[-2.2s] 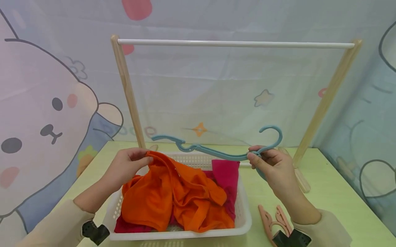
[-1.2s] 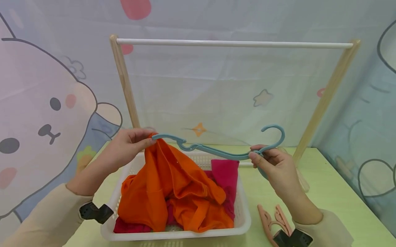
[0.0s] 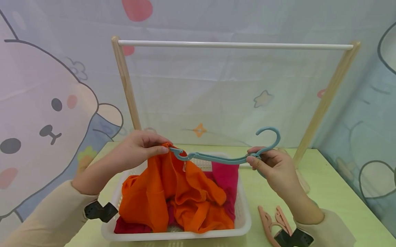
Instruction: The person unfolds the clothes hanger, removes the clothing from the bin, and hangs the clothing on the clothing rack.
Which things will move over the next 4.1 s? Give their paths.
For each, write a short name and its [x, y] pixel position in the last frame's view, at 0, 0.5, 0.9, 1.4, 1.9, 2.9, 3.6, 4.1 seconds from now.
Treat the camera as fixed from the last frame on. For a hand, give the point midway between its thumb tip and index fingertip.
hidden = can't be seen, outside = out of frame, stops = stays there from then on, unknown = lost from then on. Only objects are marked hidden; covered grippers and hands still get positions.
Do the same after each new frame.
teal folding hanger: [252, 156] [247, 157] [239, 158] [231, 160] [220, 160] [220, 151] [209, 117] hidden
orange T-shirt: [174, 191] [175, 193] [175, 192] [178, 192] [180, 192] [181, 187] [180, 173] hidden
left hand: [171, 148] [181, 153] [189, 156] [195, 154] [206, 161] [212, 158] [204, 127] unknown
right hand: [243, 155] [237, 155] [230, 157] [223, 158] [213, 159] [214, 151] [216, 155] unknown

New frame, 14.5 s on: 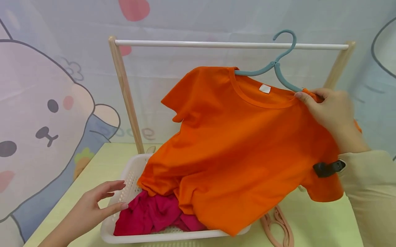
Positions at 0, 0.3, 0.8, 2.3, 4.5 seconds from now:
teal folding hanger: [275, 64] [284, 63] [299, 65] [308, 71] [305, 71]
orange T-shirt: [247, 148] [256, 146] [263, 146] [269, 148] [272, 148]
left hand: [131, 189] [127, 198] [121, 207] stops
right hand: [293, 100] [303, 97] [315, 100] [324, 102] [211, 186]

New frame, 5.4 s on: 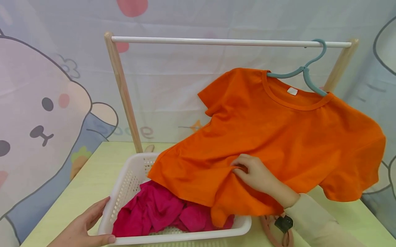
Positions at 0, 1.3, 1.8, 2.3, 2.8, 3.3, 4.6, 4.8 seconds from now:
orange T-shirt: [272, 144] [281, 136] [283, 136] [283, 136] [283, 136] [284, 137] [294, 132] [297, 131]
right hand: [228, 166] [265, 143] [257, 139] [225, 158] [214, 177] [217, 179] [253, 144] [263, 142]

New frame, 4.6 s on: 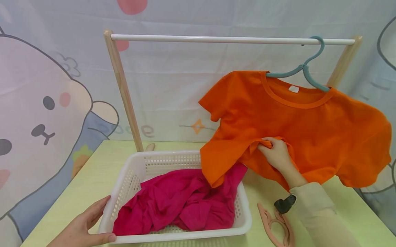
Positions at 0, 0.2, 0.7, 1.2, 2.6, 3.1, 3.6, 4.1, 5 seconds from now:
right hand: [253, 142] [263, 140] [276, 143] [280, 155] [277, 173] [276, 195] [275, 206] [274, 211] [277, 206]

